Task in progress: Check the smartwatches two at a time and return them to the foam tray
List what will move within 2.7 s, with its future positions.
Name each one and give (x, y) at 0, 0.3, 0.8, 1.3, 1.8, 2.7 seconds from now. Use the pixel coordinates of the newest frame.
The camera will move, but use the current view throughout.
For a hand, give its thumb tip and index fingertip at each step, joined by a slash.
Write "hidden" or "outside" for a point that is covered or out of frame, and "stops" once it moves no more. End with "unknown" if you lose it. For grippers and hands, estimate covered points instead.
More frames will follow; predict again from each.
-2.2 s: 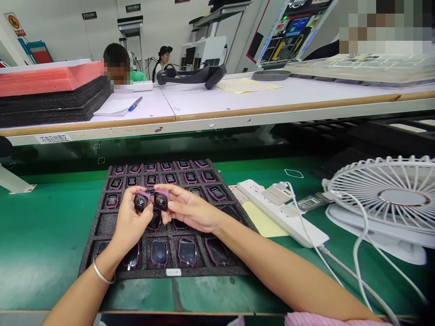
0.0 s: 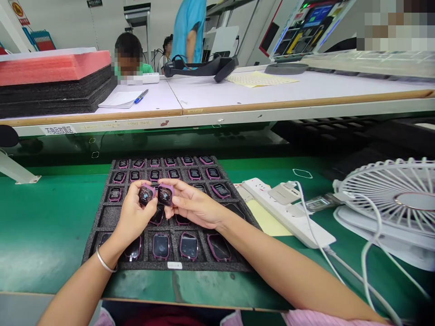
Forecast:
purple smartwatch: (145, 195) (145, 193) (149, 191) (153, 193) (153, 193) (155, 196)
left hand: (157, 199)/(150, 185) (158, 195)/(150, 184) (150, 185)/(151, 182) (155, 196)/(153, 182) stops
right hand: (171, 199)/(159, 183) (171, 192)/(159, 179) (171, 183)/(163, 180) (168, 197)/(164, 183) stops

